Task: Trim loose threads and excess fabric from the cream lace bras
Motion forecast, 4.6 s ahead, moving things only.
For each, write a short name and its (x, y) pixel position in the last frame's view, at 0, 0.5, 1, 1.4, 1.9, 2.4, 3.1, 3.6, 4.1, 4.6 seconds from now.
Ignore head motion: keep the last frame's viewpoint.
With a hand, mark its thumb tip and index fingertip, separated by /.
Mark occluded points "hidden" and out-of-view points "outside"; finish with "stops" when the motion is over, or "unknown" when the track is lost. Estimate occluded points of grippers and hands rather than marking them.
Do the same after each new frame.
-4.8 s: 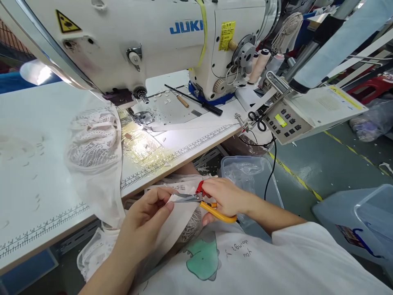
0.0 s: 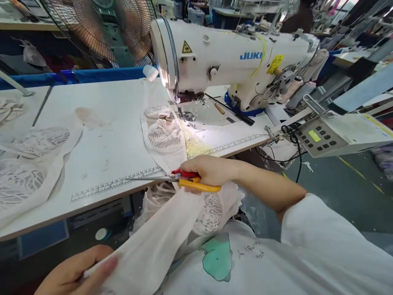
red and orange scissors: (178, 179) (156, 187) (151, 185) (147, 188) (196, 209) (184, 209) (190, 187) (241, 163) (200, 205) (221, 202)
cream lace bra: (175, 225) (183, 223) (184, 220) (184, 220) (170, 231) (168, 232) (191, 222) (195, 218) (186, 231) (175, 236)
right hand: (185, 193)/(193, 182) (175, 193)/(177, 188) (173, 191)/(173, 188) (172, 196)/(175, 185) (203, 235)/(212, 217) (183, 238)/(198, 222) (188, 208)/(194, 193) (233, 171)/(237, 168) (213, 207)/(208, 203) (215, 212)/(215, 207)

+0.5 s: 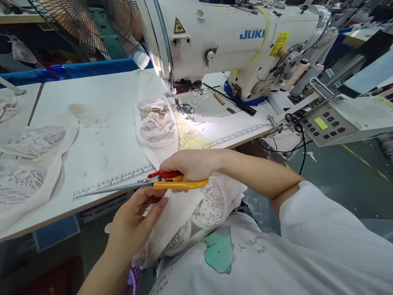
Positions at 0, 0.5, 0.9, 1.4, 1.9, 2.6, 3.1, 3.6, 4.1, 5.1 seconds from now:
red and orange scissors: (154, 183) (149, 180) (145, 184) (197, 203) (185, 203) (189, 181) (242, 154) (200, 199) (222, 195) (229, 201)
cream lace bra: (184, 217) (185, 214) (184, 213) (170, 226) (168, 227) (192, 216) (195, 212) (187, 225) (176, 230) (188, 227)
left hand: (165, 199)/(161, 195) (167, 197)/(160, 194) (168, 194)/(166, 189) (158, 197)/(153, 198) (162, 194)/(153, 202) (184, 199)/(179, 192) (175, 209)/(176, 209) (171, 207)/(180, 207) (164, 201)/(166, 202) (176, 211)/(173, 206)
right hand: (174, 188)/(176, 183) (172, 186)/(172, 182) (171, 190)/(173, 179) (204, 228)/(214, 210) (184, 232)/(200, 215) (188, 202)/(194, 186) (234, 162)/(238, 159) (214, 200)/(209, 196) (216, 205)/(216, 200) (225, 203)/(224, 203)

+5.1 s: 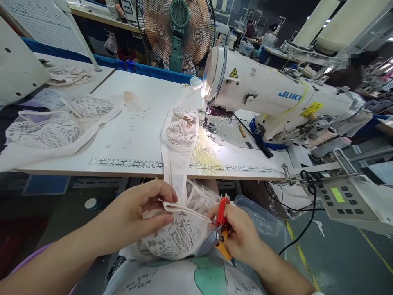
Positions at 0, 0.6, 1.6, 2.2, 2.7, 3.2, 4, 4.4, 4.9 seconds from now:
red and orange scissors: (220, 229) (203, 236) (197, 245) (206, 239) (206, 192) (221, 208) (212, 212) (208, 204) (196, 213)
cream lace bra: (175, 235) (164, 249) (165, 245) (160, 243) (176, 220) (173, 228) (173, 235) (178, 233) (163, 220)
left hand: (173, 213)/(172, 207) (153, 228)/(156, 235) (148, 255)/(128, 271) (140, 243)/(117, 265) (164, 192)/(166, 186) (169, 191)/(164, 196) (177, 207)/(168, 209) (173, 208)/(166, 207) unknown
right hand: (216, 230)/(215, 229) (194, 259)/(201, 243) (199, 261)/(200, 243) (198, 247)/(201, 236) (193, 206)/(205, 197) (216, 235)/(223, 218) (221, 231)/(222, 232) (211, 223)/(222, 218) (194, 224)/(193, 210)

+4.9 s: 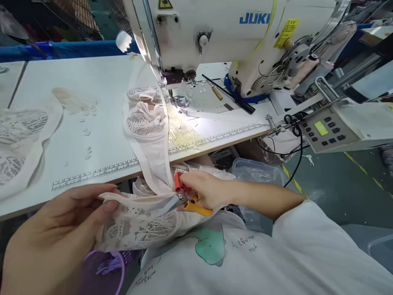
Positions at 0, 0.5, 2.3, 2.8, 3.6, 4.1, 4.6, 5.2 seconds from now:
red and orange scissors: (183, 199) (161, 177) (179, 182) (166, 253) (147, 187) (144, 172) (141, 176) (185, 178)
cream lace bra: (144, 223) outside (14, 148) stops
cream lace bra: (184, 188) (184, 188) (143, 212) (136, 229) (178, 211) (182, 203) (182, 202) (169, 209)
right hand: (185, 210)/(179, 198) (165, 184)/(166, 180) (180, 193)/(183, 185) (184, 248)/(178, 245) (170, 189)/(173, 182) (170, 180)/(173, 172) (170, 180)/(173, 172) (183, 212)/(196, 187)

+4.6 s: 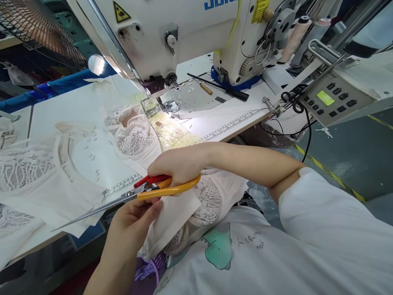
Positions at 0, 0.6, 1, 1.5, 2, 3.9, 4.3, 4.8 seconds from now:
red and orange scissors: (138, 193) (184, 185) (187, 207) (187, 196) (186, 186) (195, 201) (202, 211) (205, 209)
cream lace bra: (132, 135) (132, 135) (132, 135) (132, 135) (132, 135) (95, 186) (69, 194) (69, 194)
cream lace bra: (187, 209) (173, 218) (165, 228) (170, 225) (180, 220) (159, 226) (156, 241) (153, 244)
left hand: (163, 200)/(159, 201) (154, 200)/(154, 207) (152, 203)/(151, 211) (152, 206)/(155, 209) (169, 212)/(169, 203) (112, 269)/(123, 256) (129, 204)/(137, 194) (114, 233)/(127, 242)
right hand: (170, 190)/(169, 183) (186, 221)/(196, 192) (191, 234)/(202, 214) (186, 223)/(199, 204) (187, 205)/(185, 190) (204, 204)/(195, 201) (210, 215)/(203, 214) (215, 213)/(204, 213)

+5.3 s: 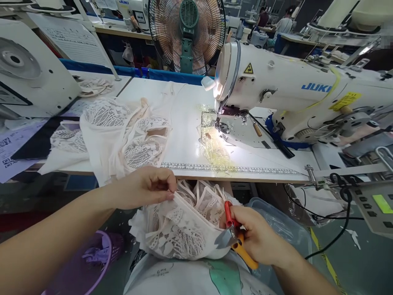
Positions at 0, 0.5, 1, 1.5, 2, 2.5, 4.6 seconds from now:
red and orange scissors: (232, 235) (242, 238) (256, 215) (251, 184) (233, 198) (230, 203) (231, 201)
cream lace bra: (181, 229) (183, 236) (206, 234) (210, 232) (201, 226) (198, 226) (138, 172)
left hand: (175, 195)/(170, 197) (183, 201)/(180, 203) (211, 199)/(216, 178) (226, 195)/(224, 192) (217, 191)/(208, 202) (212, 188)/(202, 198) (146, 164)/(145, 155)
right hand: (234, 243)/(230, 237) (229, 246)/(237, 242) (236, 228)/(247, 219) (224, 204)/(239, 192) (241, 226)/(234, 210) (224, 228)/(240, 212) (216, 205)/(222, 199)

